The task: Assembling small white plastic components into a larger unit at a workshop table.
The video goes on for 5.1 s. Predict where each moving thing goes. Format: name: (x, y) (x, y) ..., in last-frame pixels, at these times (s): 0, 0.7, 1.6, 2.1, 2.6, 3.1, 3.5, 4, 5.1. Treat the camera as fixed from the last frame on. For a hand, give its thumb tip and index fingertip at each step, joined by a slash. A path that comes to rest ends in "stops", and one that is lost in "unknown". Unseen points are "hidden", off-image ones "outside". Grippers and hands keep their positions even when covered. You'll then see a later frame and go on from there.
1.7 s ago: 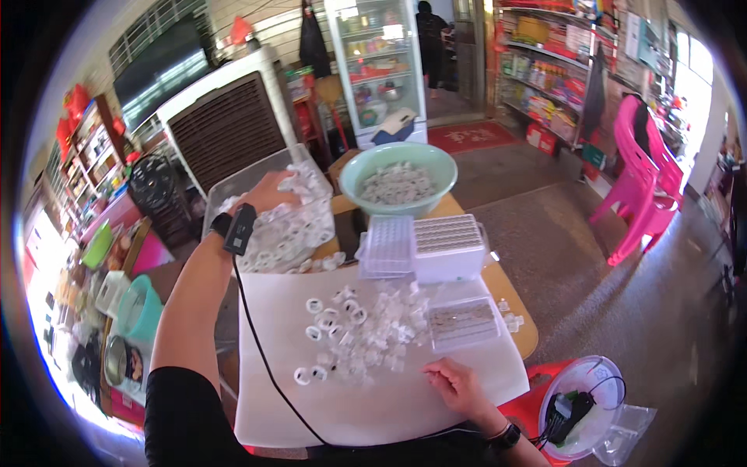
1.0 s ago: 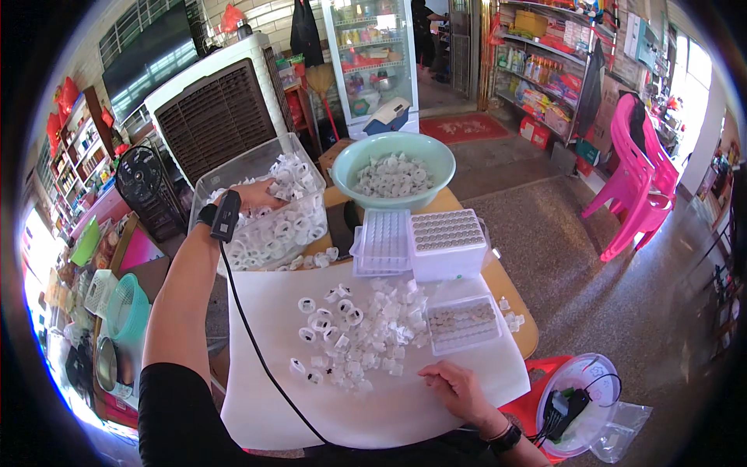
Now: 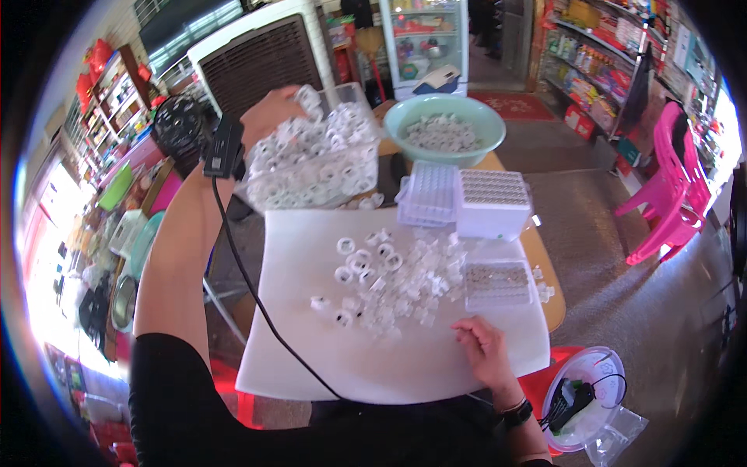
handful of white plastic rings: (301, 110) (364, 251) (338, 270) stops
white round plastic housing: (343, 318) (343, 318) (343, 318) (343, 323) (398, 340) (461, 316) (507, 302) hidden (375, 292)
left hand: (305, 114)/(308, 100) (360, 258)/(362, 230) (312, 296)/(308, 279) (342, 324)/(339, 313) (387, 340)/(387, 333) (445, 314)/(449, 308) (494, 293)/(507, 290) (453, 222)/(455, 214) (362, 283)/(379, 282)
right hand: (461, 335)/(454, 329) (465, 329)/(458, 326) (467, 325)/(461, 323) (468, 324)/(462, 322) (442, 335)/(436, 327) (477, 318)/(474, 309) (514, 298)/(515, 288) (413, 346)/(414, 335) (485, 330)/(482, 325)

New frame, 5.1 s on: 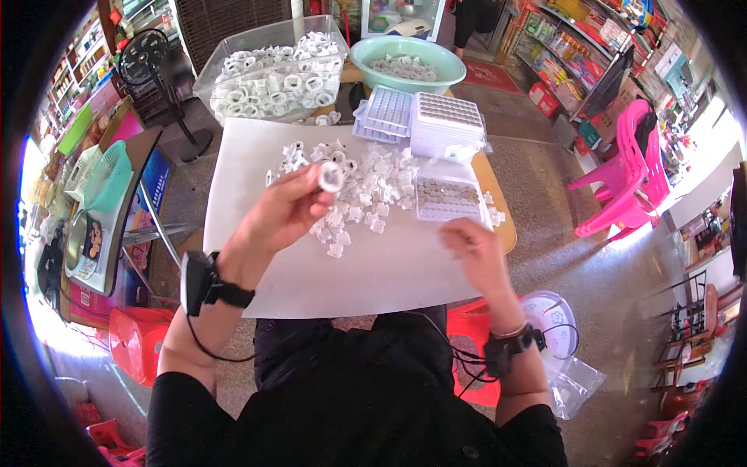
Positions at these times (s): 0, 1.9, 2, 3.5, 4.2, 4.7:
white round plastic housing: (330, 176) (375, 226) (373, 225) (381, 225) stops
left hand: (318, 171)/(334, 173) (367, 224)/(383, 220) (363, 222)/(380, 218) (367, 218)/(385, 214) stops
right hand: (439, 239)/(435, 234) (417, 209)/(418, 196) (429, 201)/(430, 189) (457, 206)/(457, 201) (429, 211)/(428, 206) (392, 219)/(390, 212)

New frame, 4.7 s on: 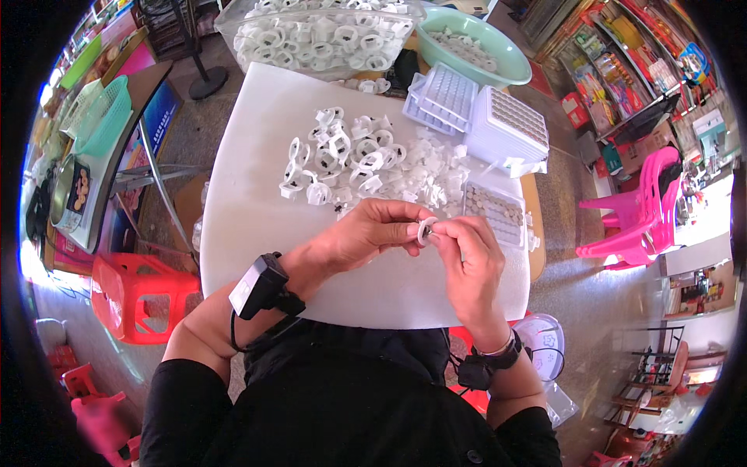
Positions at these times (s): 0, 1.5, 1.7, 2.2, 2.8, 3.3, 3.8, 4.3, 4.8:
white round plastic housing: (426, 231) (430, 236) (426, 233) (425, 236) (430, 234) (429, 235) (426, 217) (415, 196) (417, 202)
left hand: (417, 228)/(434, 224) (421, 237)/(441, 218) (413, 228)/(430, 220) (417, 233)/(428, 227) (417, 229)/(428, 225) (416, 225)/(430, 225) (413, 220)/(430, 211) (393, 189)/(416, 187) (397, 194)/(417, 188)
right hand: (440, 233)/(441, 226) (442, 239)/(440, 224) (440, 238)/(443, 216) (428, 242)/(435, 218) (435, 247)/(447, 213) (445, 234)/(452, 210) (452, 227)/(451, 222) (430, 240)/(430, 232) (449, 273)/(454, 266)

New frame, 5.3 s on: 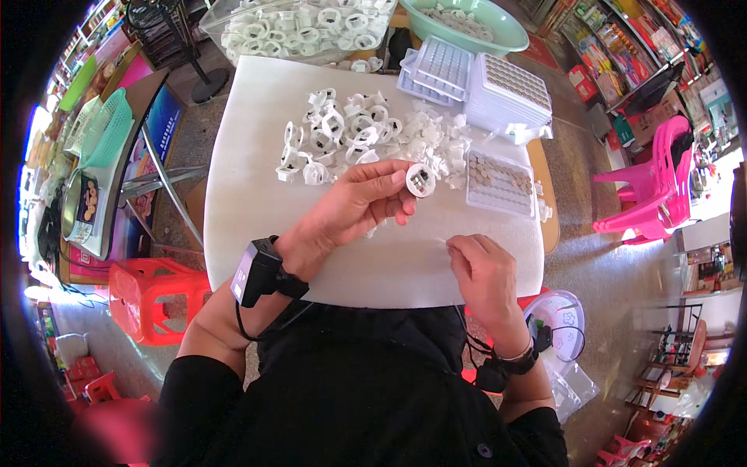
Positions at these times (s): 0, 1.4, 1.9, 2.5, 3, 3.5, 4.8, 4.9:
white round plastic housing: (420, 180) (430, 208) (432, 203) (428, 205) (421, 201) (426, 199) (413, 188) (413, 186)
small translucent plastic cover: (447, 243) (435, 210) (436, 206) (431, 207) (423, 201) (428, 199) (414, 188) (415, 187)
left hand: (397, 170)/(420, 167) (413, 201)/(434, 198) (419, 199)/(433, 192) (423, 208)/(432, 195) (413, 205)/(423, 193) (415, 204)/(420, 195) (411, 194)/(409, 185) (410, 194)/(409, 184)
right hand: (455, 251)/(456, 245) (449, 226)/(448, 208) (451, 216)/(447, 202) (438, 211)/(440, 200) (431, 205)/(432, 202) (434, 204)/(434, 191) (424, 190)/(429, 183) (420, 193)/(425, 184)

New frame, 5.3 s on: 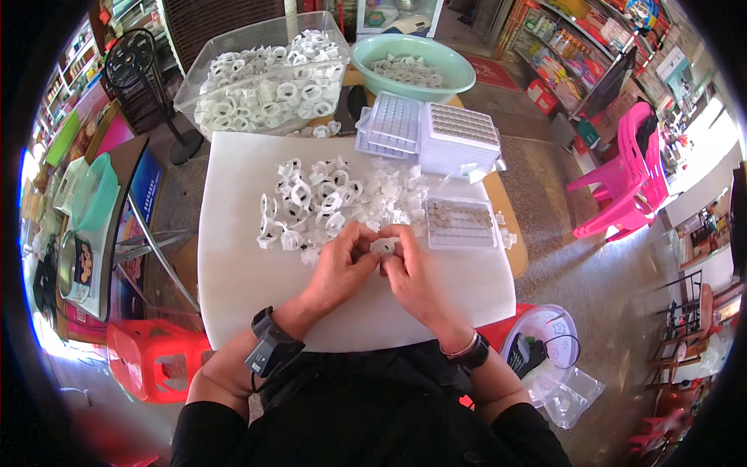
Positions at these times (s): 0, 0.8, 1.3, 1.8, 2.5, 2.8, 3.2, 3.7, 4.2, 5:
white round plastic housing: (383, 248) (386, 245) (396, 234) (387, 231) (383, 224) (373, 239) (373, 250) (383, 257) (383, 262) (383, 251)
small translucent plastic cover: (384, 248) (388, 245) hidden hidden (414, 265) (488, 279) hidden hidden hidden hidden
left hand: (377, 256)/(374, 241) (376, 251)/(376, 243) (377, 250)/(388, 236) (376, 237)/(390, 226) (366, 232)/(382, 220) (359, 241)/(369, 232) (360, 249)/(368, 240) (363, 252)/(376, 249) (376, 252)/(376, 255) (363, 238)/(380, 241)
right hand: (390, 254)/(387, 239) (390, 252)/(388, 236) (412, 235)/(414, 229) (396, 236)/(398, 228) (417, 264)/(413, 256) (471, 264)/(473, 260) (521, 249)/(520, 243) (404, 267)/(402, 251) (394, 271)/(388, 249) (407, 263)/(407, 245)

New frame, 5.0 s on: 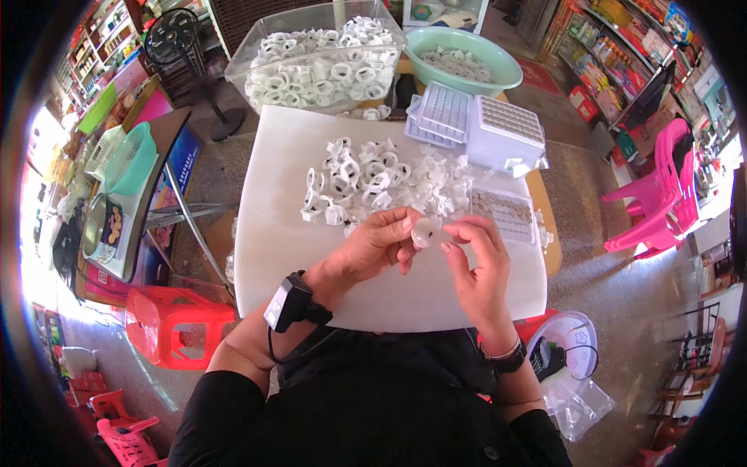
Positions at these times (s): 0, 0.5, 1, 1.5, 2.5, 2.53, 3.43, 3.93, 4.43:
white round plastic housing: (426, 232) (432, 233) (426, 250) (422, 249) (423, 255) (423, 255) (435, 236) (438, 250) (433, 228)
left hand: (409, 217)/(424, 223) (416, 225)/(436, 221) (422, 225)/(425, 251) (421, 224)/(420, 256) (418, 233)/(429, 246) (419, 234)/(429, 248) (423, 230)/(434, 227) (428, 238)/(436, 239) (421, 227)/(431, 214)
right hand: (449, 246)/(451, 228) (437, 252)/(445, 236) (431, 266)/(430, 246) (431, 265)/(429, 240) (430, 267)/(431, 243) (430, 267)/(431, 244) (441, 244)/(443, 220) (445, 246)/(443, 223) (438, 245)/(442, 235)

